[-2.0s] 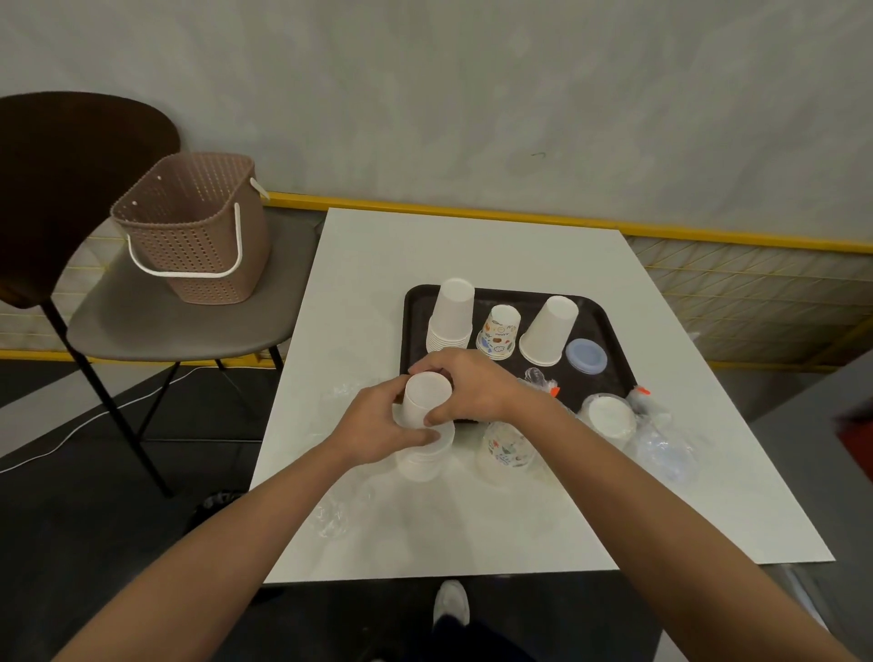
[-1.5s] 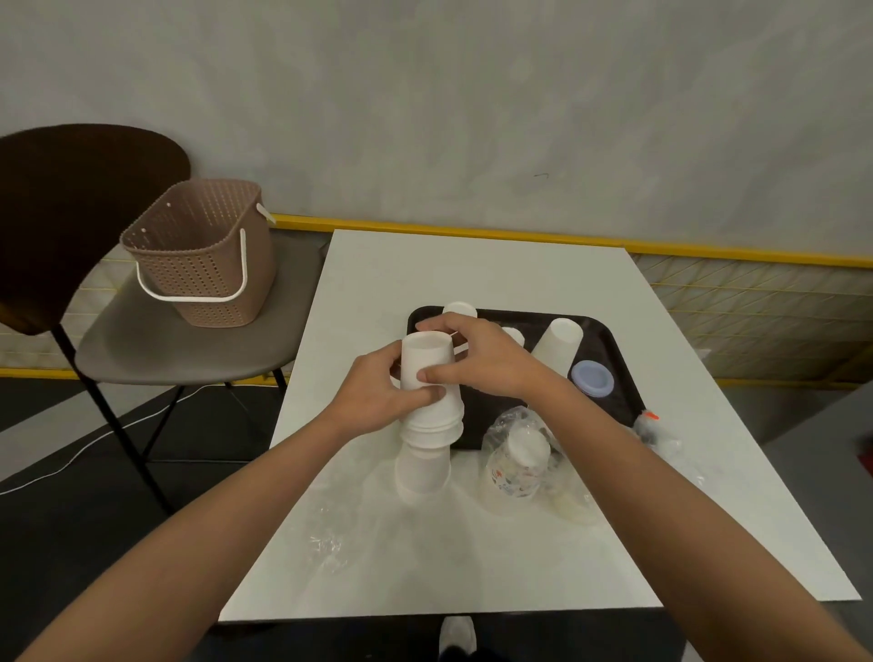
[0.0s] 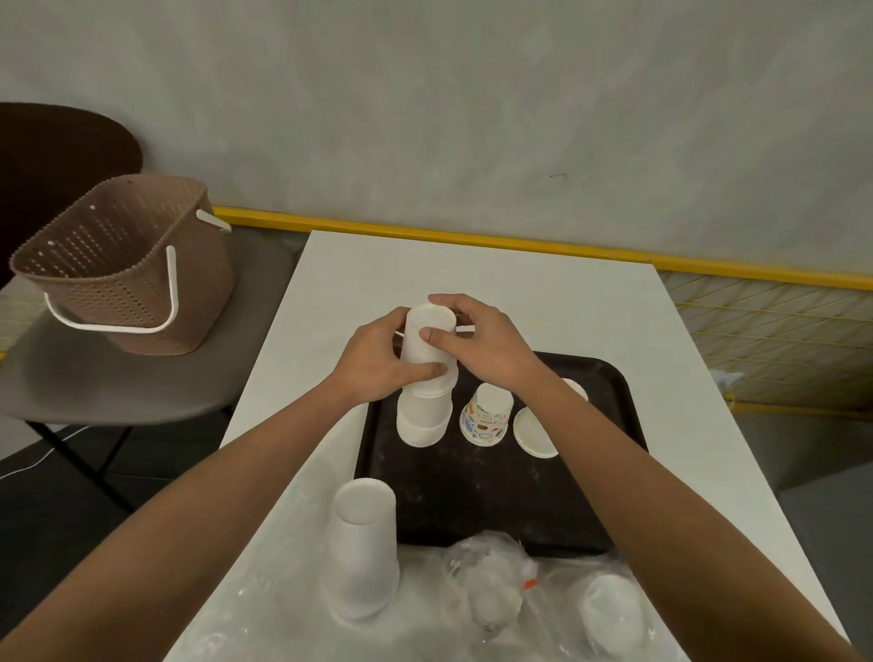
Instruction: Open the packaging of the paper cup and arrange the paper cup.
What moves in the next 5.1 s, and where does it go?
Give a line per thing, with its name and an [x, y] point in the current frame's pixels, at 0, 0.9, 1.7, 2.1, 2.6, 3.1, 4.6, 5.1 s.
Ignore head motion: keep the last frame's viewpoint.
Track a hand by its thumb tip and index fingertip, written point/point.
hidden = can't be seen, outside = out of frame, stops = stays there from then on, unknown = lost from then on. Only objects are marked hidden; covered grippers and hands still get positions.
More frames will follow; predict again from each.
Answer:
white paper cups, small stack: [430, 348] [428, 380] [411, 405] [411, 405] [411, 405] hidden hidden hidden
white paper cups, small stack: [363, 530] [363, 530] [363, 530] [372, 520] [371, 492] [411, 369] [427, 382] [424, 382]
left hand: [445, 361]/[428, 313] [436, 412]/[423, 351] [348, 525]/[360, 428] [370, 576]/[362, 492] [371, 549]/[373, 461] [426, 392]/[403, 336] [421, 413]/[399, 340] [363, 487]/[367, 422]
right hand: [424, 326]/[429, 292] [422, 374]/[427, 341] [342, 462]/[365, 404] [345, 548]/[364, 457] [345, 505]/[364, 428] [398, 362]/[417, 308] [432, 364]/[439, 328] [378, 444]/[379, 413]

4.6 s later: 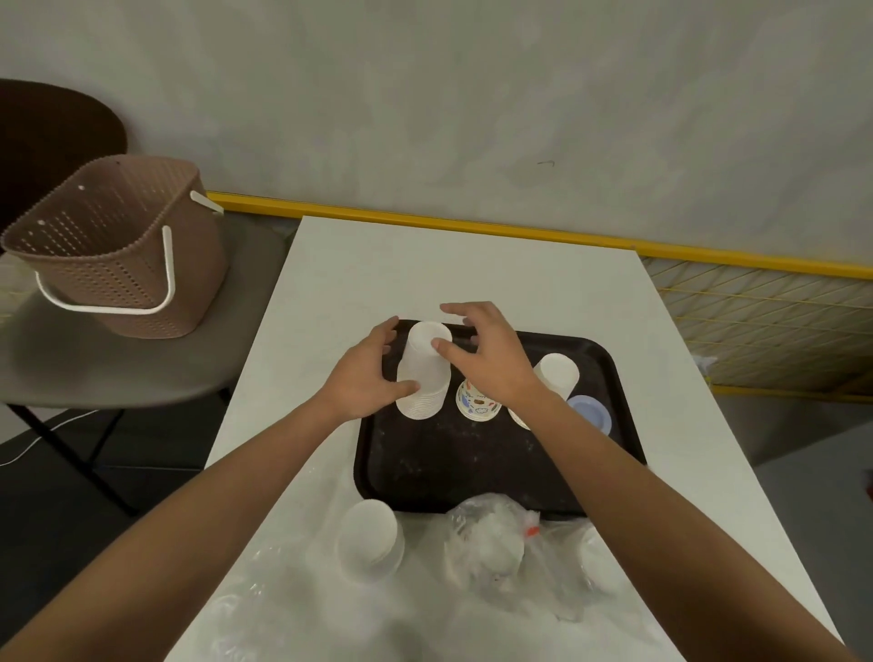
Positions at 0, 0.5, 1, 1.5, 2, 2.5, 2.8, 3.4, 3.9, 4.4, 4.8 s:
white paper cups, small stack: [370, 534] [370, 534] [370, 532] [372, 531] [373, 502] [402, 372] [425, 312] [430, 339] [427, 349] stops
left hand: [422, 385]/[399, 317] [371, 452]/[373, 391] [364, 586]/[363, 493] [384, 591]/[371, 513] [387, 552]/[376, 476] [416, 401]/[400, 336] [445, 323]/[421, 277] [444, 359]/[429, 315] [440, 372]/[431, 327] [418, 373]/[384, 310] [373, 446]/[350, 370]
right hand: [433, 338]/[439, 304] [388, 408]/[386, 380] [348, 558]/[353, 476] [361, 581]/[354, 506] [353, 530]/[356, 452] [381, 368]/[394, 302] [417, 292]/[428, 248] [428, 326]/[429, 296] [429, 341]/[429, 311] [423, 314]/[428, 284] [364, 392]/[369, 354]

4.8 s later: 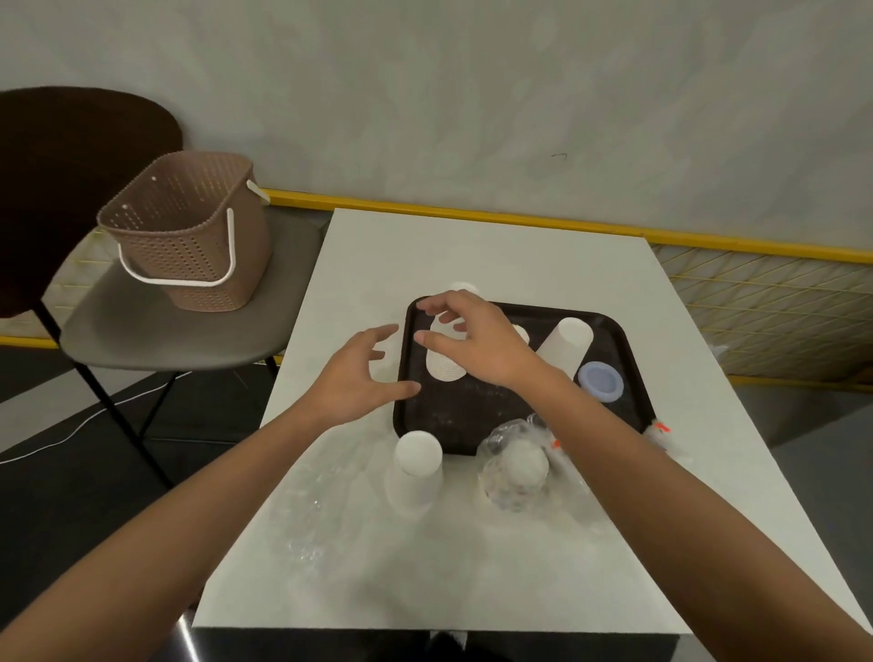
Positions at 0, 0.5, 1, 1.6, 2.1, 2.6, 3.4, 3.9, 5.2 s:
white paper cups, small stack: [416, 465] [416, 465] [418, 460] [415, 417] [432, 348] [455, 264] [462, 285] [461, 298] [451, 320]
left hand: [419, 382]/[395, 322] [414, 499]/[409, 418] [427, 500]/[418, 440] [422, 446]/[417, 398] [442, 364]/[434, 325] [466, 283]/[453, 240] [473, 307]/[459, 268] [469, 323]/[456, 288] [400, 553]/[396, 479]
right hand: [415, 329]/[416, 301] [408, 453]/[405, 403] [406, 489]/[401, 436] [401, 425]/[399, 373] [419, 333]/[416, 276] [447, 254]/[451, 205] [456, 265]/[457, 243] [453, 287]/[454, 261] [391, 511]/[379, 465]

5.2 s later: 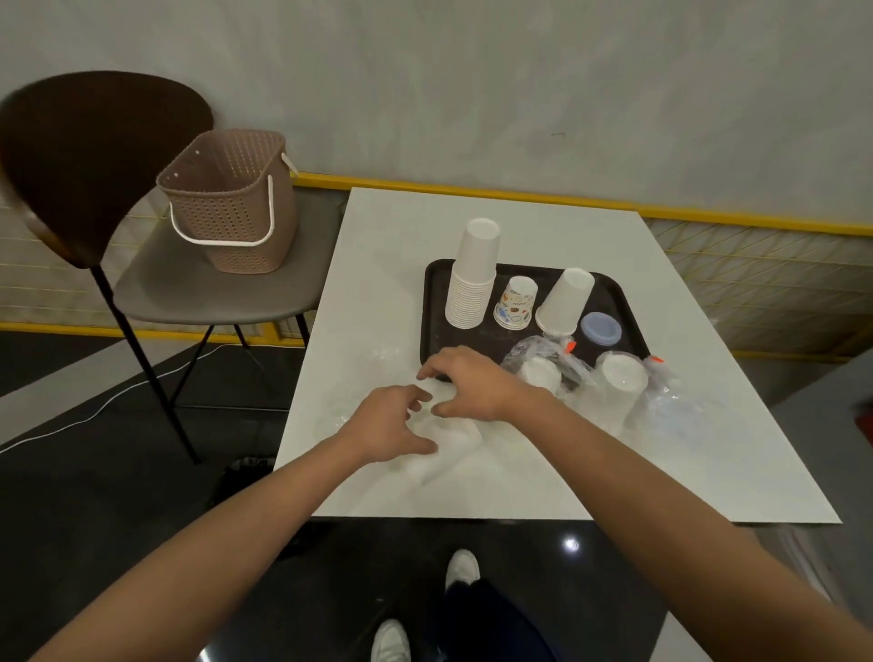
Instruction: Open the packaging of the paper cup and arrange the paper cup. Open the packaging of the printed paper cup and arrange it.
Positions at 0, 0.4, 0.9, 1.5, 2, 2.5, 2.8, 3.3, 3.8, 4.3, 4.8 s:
white paper cups, small stack: [439, 444] [437, 436] [434, 413] [449, 244] [487, 181] [489, 193] [484, 218] [482, 238] stops
left hand: [439, 445]/[430, 393] [446, 467]/[427, 417] [448, 439]/[421, 381] [463, 248]/[431, 217] [503, 174]/[481, 149] [515, 179]/[492, 156] [504, 206]/[483, 187] [504, 236]/[485, 208] [480, 210]/[450, 192] [502, 313]/[481, 276] [546, 412]/[547, 353]
right hand: [431, 410]/[418, 376] [441, 444]/[423, 408] [436, 441]/[417, 397] [449, 269]/[437, 221] [475, 192]/[479, 152] [484, 194]/[493, 159] [473, 221]/[486, 187] [474, 248]/[490, 212] [514, 221]/[530, 193] [542, 294]/[546, 278] [558, 331]/[553, 320]

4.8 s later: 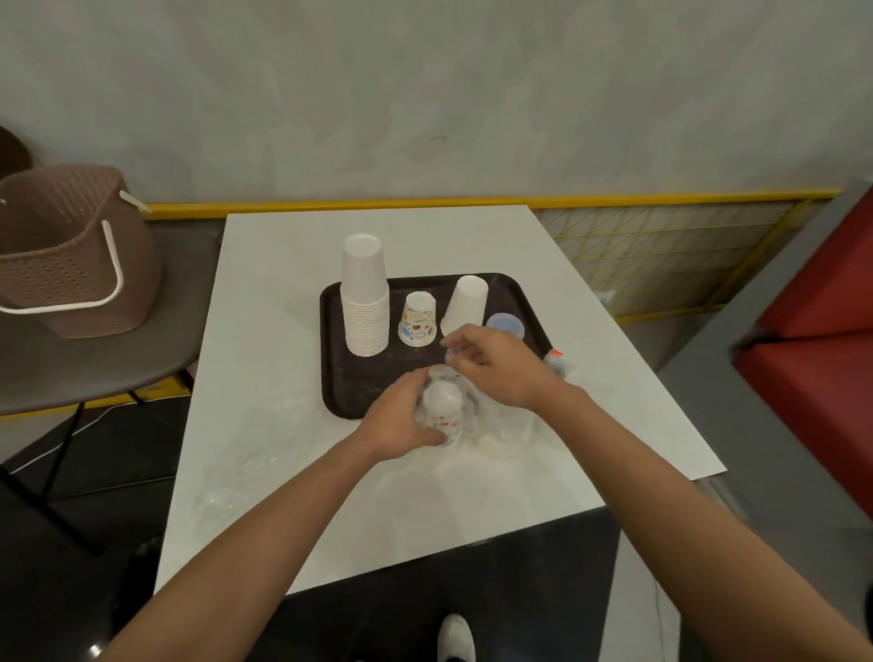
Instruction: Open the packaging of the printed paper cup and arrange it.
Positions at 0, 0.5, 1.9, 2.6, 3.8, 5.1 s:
stack of printed paper cups: [441, 410] [439, 418] [419, 432] [426, 409] [426, 394] [409, 430]
clear plastic cup bag with orange tie: [449, 394] [437, 406] [413, 425] [414, 407] [399, 420] [388, 431]
left hand: [452, 438]/[446, 375] [454, 446]/[435, 400] [422, 466]/[396, 436] [420, 453]/[410, 419] [403, 454]/[394, 395] [404, 476]/[394, 437]
right hand: [447, 356]/[442, 344] [424, 355]/[426, 345] [401, 471]/[425, 417] [405, 447]/[426, 395] [403, 449]/[431, 394] [399, 432]/[407, 386]

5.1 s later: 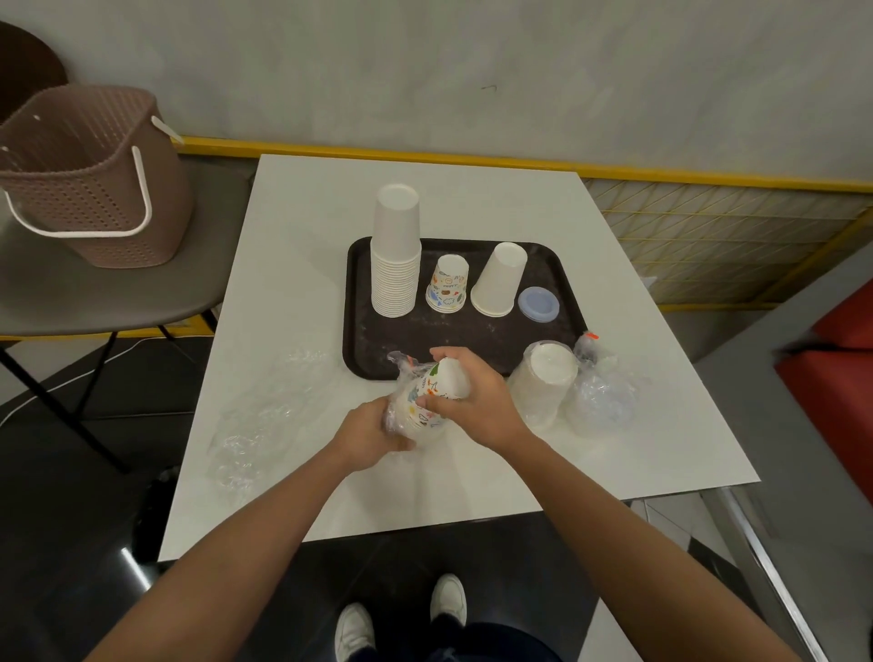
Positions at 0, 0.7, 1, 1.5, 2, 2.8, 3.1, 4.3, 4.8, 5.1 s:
stack of printed paper cups: [428, 397] [436, 402] [426, 394] [430, 399] [425, 380] [425, 374] [420, 373] [431, 352] stops
clear plastic cup bag with orange tie: [406, 396] [400, 392] [395, 378] [406, 377] [398, 354] [396, 335] [393, 339] [380, 315] [391, 330] [391, 344]
left hand: [418, 443]/[412, 403] [390, 408]/[384, 422] [375, 392]/[383, 391] [377, 377]/[372, 403] [359, 372]/[369, 383] [360, 352]/[389, 357] [360, 354]/[379, 363] [376, 330]/[378, 335] [394, 347]/[401, 342] [401, 383]/[401, 370]
right hand: [419, 399]/[431, 353] [427, 371]/[447, 338] [424, 386]/[442, 341] [429, 394]/[446, 352] [433, 367]/[455, 330] [434, 357]/[458, 319] [423, 371]/[446, 328] [429, 353]/[459, 317] [438, 350]/[469, 316] [443, 349]/[470, 316]

